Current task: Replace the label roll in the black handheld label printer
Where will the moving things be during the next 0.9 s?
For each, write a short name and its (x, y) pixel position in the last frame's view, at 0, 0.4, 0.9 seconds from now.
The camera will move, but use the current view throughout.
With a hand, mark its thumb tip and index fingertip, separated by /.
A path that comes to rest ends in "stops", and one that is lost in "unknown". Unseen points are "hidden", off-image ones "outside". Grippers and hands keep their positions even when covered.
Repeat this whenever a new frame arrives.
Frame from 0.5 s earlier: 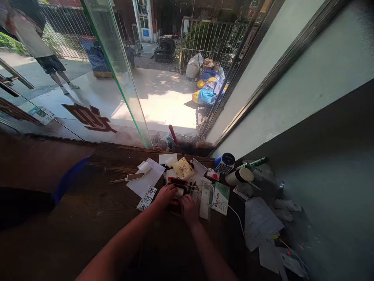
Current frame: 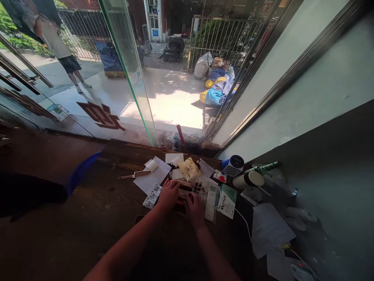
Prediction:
black smartphone: (140, 220) (140, 220) (141, 232)
left hand: (176, 189)/(182, 183) (173, 203)/(180, 197) (143, 248)/(131, 232)
right hand: (186, 200)/(184, 194) (188, 202)/(186, 192) (169, 264)/(171, 275)

